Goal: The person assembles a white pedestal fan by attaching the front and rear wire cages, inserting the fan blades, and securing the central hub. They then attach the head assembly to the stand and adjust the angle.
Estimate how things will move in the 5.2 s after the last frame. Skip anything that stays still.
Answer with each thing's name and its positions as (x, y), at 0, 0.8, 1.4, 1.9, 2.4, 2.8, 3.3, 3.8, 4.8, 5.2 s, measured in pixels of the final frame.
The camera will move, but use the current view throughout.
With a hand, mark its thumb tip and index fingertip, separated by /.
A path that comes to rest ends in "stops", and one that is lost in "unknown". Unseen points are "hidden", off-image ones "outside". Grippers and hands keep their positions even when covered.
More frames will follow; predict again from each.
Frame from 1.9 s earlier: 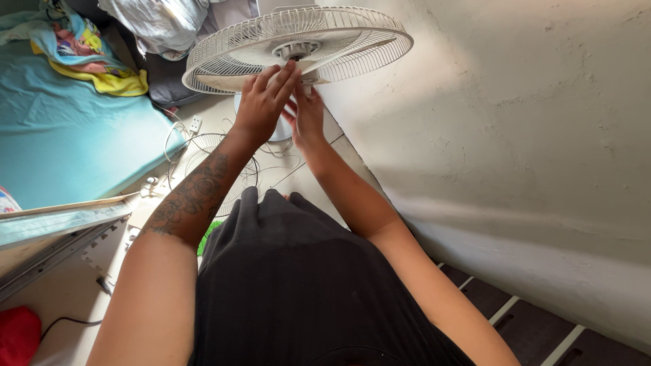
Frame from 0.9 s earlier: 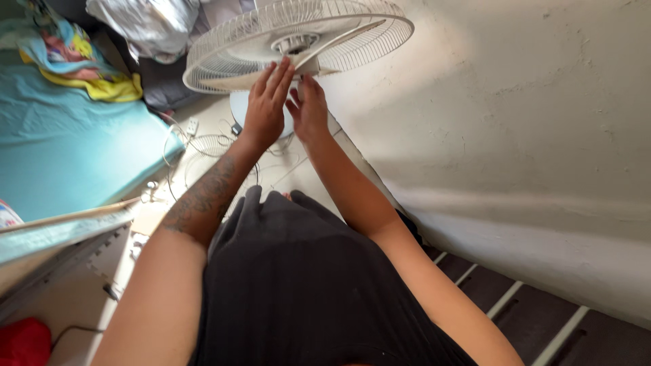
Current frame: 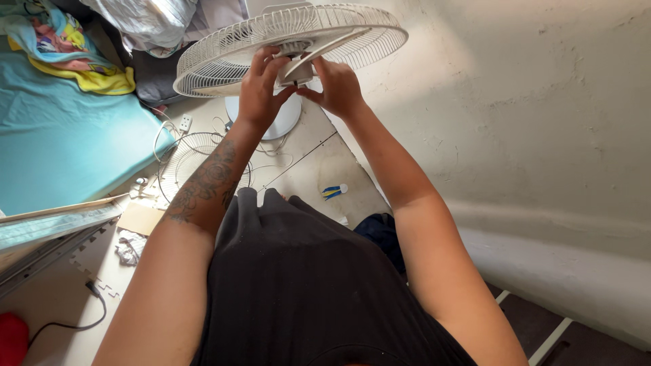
white three-blade fan propeller: (296, 70) (295, 72) (295, 72) (294, 77) (304, 110) (269, 138) (217, 170) (212, 199) (260, 185) (268, 180)
left hand: (296, 89)/(286, 60) (295, 91)/(283, 62) (296, 96)/(286, 56) (303, 94)/(287, 63) (298, 128)/(290, 86) (279, 150)/(273, 132) (205, 152)/(210, 155) (207, 172)/(208, 177) (255, 198)/(257, 175) (263, 188)/(264, 172)
right hand: (294, 91)/(306, 52) (299, 92)/(307, 61) (295, 94)/(311, 67) (297, 95)/(308, 69) (303, 126)/(312, 104) (270, 154)/(287, 130) (280, 122)/(284, 120) (254, 202)/(252, 191) (284, 201)/(285, 199) (286, 193)/(287, 191)

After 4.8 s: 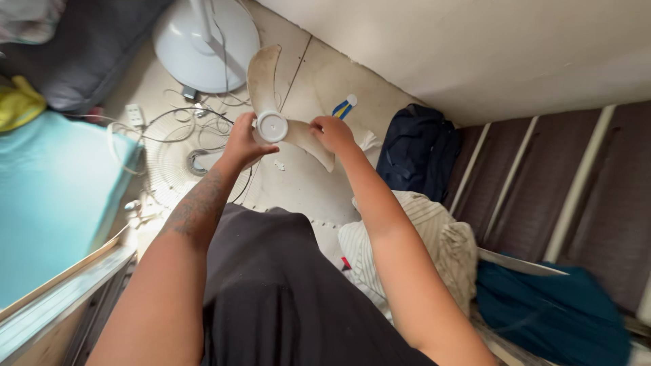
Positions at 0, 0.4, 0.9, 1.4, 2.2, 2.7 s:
white three-blade fan propeller: (272, 127) (273, 129) (278, 125) (274, 128) (286, 121) (286, 121)
left hand: (276, 149)/(259, 116) (275, 141)/(264, 123) (281, 144)/(272, 125) (279, 148)/(268, 128) (265, 145)/(248, 112) (257, 142)/(235, 110)

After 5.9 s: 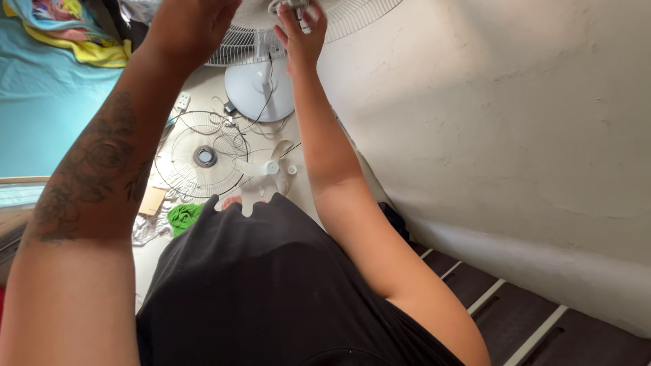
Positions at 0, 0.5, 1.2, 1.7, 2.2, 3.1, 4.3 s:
white wire fan cage: (293, 8) outside (286, 10) (308, 5) (305, 12) (301, 11) (297, 14)
white plastic locking ring: (296, 8) (295, 13) (294, 21) (293, 28) (307, 31) (301, 26) (297, 33)
left hand: (233, 4)/(233, 1) outside (237, 7)/outside (239, 25)/outside (243, 33)/(260, 7) (241, 28)/(254, 6) (225, 5)/outside
right hand: (285, 11)/(309, 5) (275, 12)/(303, 3) (274, 22)/(303, 19) (296, 26)/(304, 31) (290, 33)/(316, 25) (290, 35)/(301, 29) (287, 32)/(316, 31)

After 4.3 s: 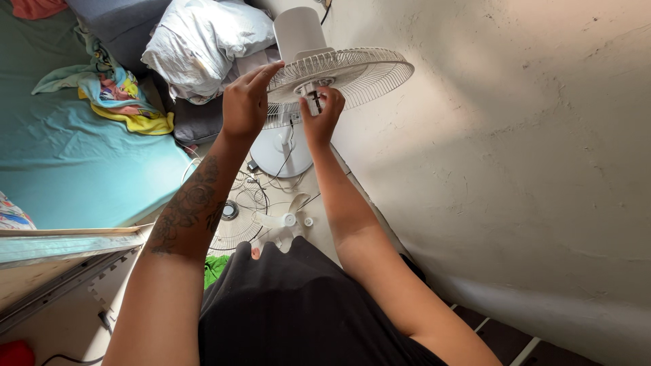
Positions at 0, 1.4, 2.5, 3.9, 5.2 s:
white wire fan cage: (318, 82) (313, 79) (318, 81) (329, 178) (318, 214)
white plastic locking ring: (315, 94) (315, 88) (314, 91) (325, 182) (318, 214)
left hand: (262, 79)/(281, 60) (258, 78)/(278, 58) (264, 82)/(283, 61) (258, 184)/(256, 171) (251, 220)/(249, 207)
right hand: (308, 94)/(332, 91) (313, 89)/(332, 92) (322, 80)/(322, 84) (311, 184)/(323, 173) (369, 235)/(388, 228)

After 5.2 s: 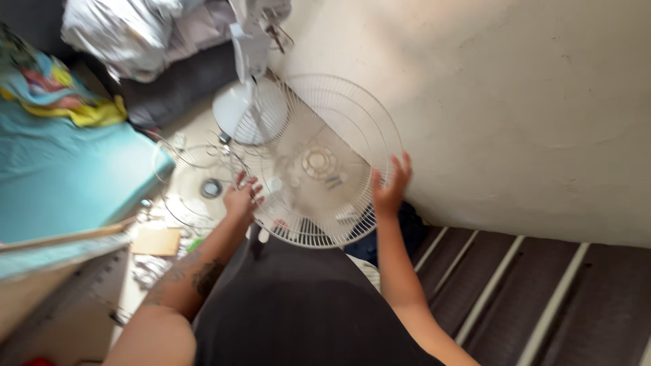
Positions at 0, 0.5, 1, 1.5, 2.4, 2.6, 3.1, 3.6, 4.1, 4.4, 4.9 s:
white wire fan cage: (318, 162) (294, 195) (321, 179) (334, 171) (348, 189) (350, 193) (348, 191) (350, 184) stops
white plastic locking ring: (318, 162) (293, 194) (320, 178) (335, 170) (348, 188) (350, 193) (349, 191) (347, 187) (351, 188) (329, 150) (322, 153)
left hand: (251, 184)/(245, 171) (228, 204)/(225, 192) (267, 183)/(263, 175) (296, 168)/(292, 160) (292, 194)/(297, 187) (279, 191)/(284, 186) (266, 188)/(270, 184) (259, 180)/(261, 176) (258, 181)/(259, 177) (254, 183)/(255, 178) (252, 175)/(250, 171)
right hand: (375, 169)/(394, 157) (354, 227)/(347, 221) (369, 214)/(359, 210) (368, 206)/(362, 202) (358, 223)/(354, 221) (354, 225)/(350, 223) (349, 222)/(349, 224) (343, 191)/(348, 183) (346, 189)/(347, 188) (322, 161)/(325, 157) (317, 159)/(317, 157)

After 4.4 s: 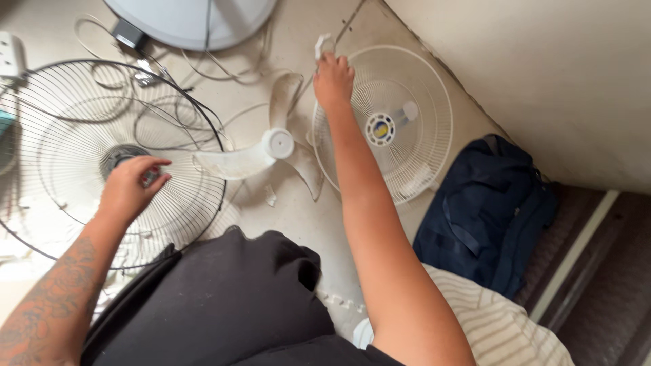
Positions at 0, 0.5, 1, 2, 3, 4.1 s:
white plastic locking ring: (324, 47) (313, 56) (309, 49) stops
left hand: (170, 176)/(168, 162) (153, 163)/(144, 151) unknown
right hand: (316, 77)/(319, 66) (303, 74)/(303, 68) outside unknown

